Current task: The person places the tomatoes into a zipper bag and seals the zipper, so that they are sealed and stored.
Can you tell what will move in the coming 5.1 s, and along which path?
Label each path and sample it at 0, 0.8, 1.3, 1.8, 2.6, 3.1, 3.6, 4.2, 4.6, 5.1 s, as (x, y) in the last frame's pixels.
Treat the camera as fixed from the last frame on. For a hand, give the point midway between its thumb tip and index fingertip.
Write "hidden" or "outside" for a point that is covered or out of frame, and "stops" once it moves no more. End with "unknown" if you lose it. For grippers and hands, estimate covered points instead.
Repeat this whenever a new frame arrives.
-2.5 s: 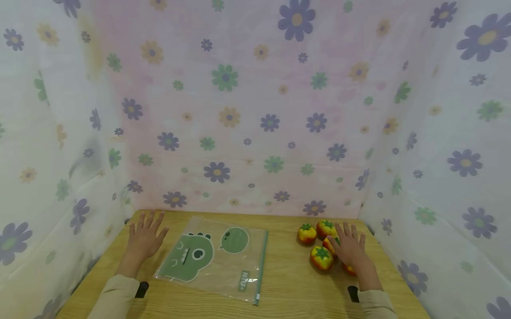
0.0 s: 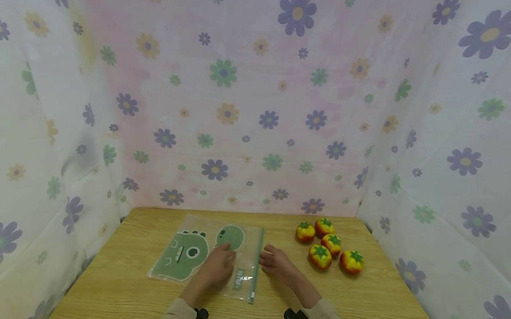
left hand: (237, 262) (243, 259) (247, 259) (248, 251) (246, 249) (243, 255) (237, 248) (237, 245) (239, 241) (236, 240)
right hand: (271, 247) (263, 249) (256, 248) (252, 250) (245, 251) (244, 253) (242, 252) (246, 251) (248, 248) (252, 249)

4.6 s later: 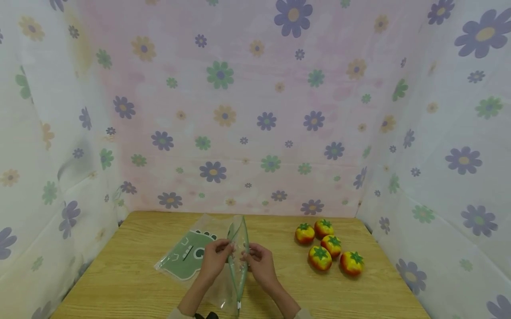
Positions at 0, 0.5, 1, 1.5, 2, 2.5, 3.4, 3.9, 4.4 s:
clear zipper bag with green dinosaur: (208, 259) (209, 260) (211, 261) (214, 255) (217, 251) (217, 251) (220, 257) (216, 259) (212, 259)
left hand: (238, 244) (235, 242) (231, 240) (213, 238) (205, 238) (205, 240) (221, 239) (228, 238) (229, 237)
right hand: (248, 250) (251, 252) (256, 251) (260, 254) (262, 254) (263, 254) (265, 250) (262, 248) (260, 249)

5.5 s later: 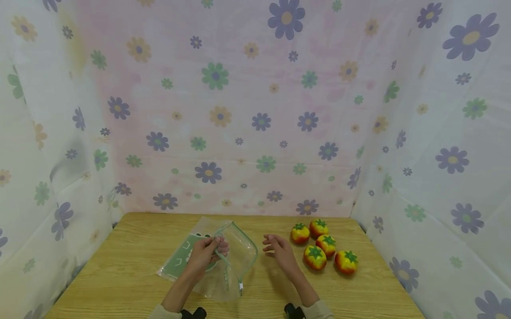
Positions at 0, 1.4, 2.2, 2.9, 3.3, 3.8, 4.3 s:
red and yellow tomato: (299, 234) (297, 233) (294, 231) (289, 231) (287, 230) stops
right hand: (272, 236) (305, 222) (300, 226) (294, 228) (293, 227) (291, 227) (289, 229)

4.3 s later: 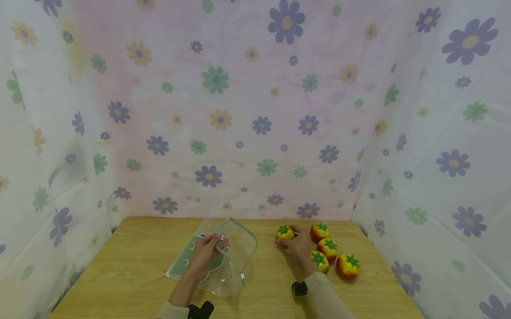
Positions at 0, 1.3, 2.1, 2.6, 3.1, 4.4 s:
red and yellow tomato: (285, 235) (271, 232) (261, 233) (254, 234) (244, 239) (243, 250)
right hand: (290, 232) (277, 229) (266, 233) (260, 234) (250, 238) (248, 248)

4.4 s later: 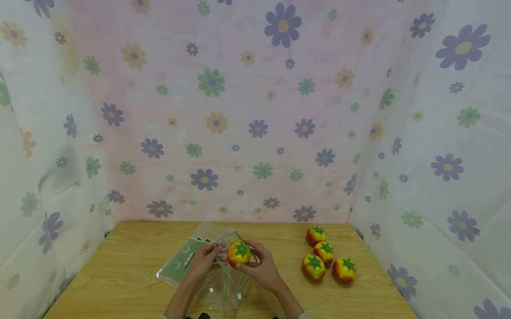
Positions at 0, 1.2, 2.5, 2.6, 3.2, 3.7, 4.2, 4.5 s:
red and yellow tomato: (239, 254) (234, 260) (232, 265) stops
right hand: (244, 253) (237, 261) (236, 266) (236, 266) (236, 268) (235, 272) (237, 269) (248, 261)

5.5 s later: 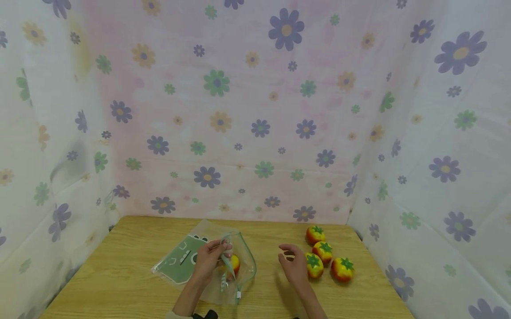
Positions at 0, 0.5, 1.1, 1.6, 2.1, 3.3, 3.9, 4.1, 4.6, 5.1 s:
red and yellow tomato: (313, 266) (311, 265) (310, 264) (307, 262) (303, 262) (300, 260) (292, 258) (289, 257) (283, 261) (272, 265)
right hand: (284, 252) (302, 249) (312, 257) (311, 258) (305, 255) (304, 257) (298, 255) (295, 255) (289, 258) (278, 262)

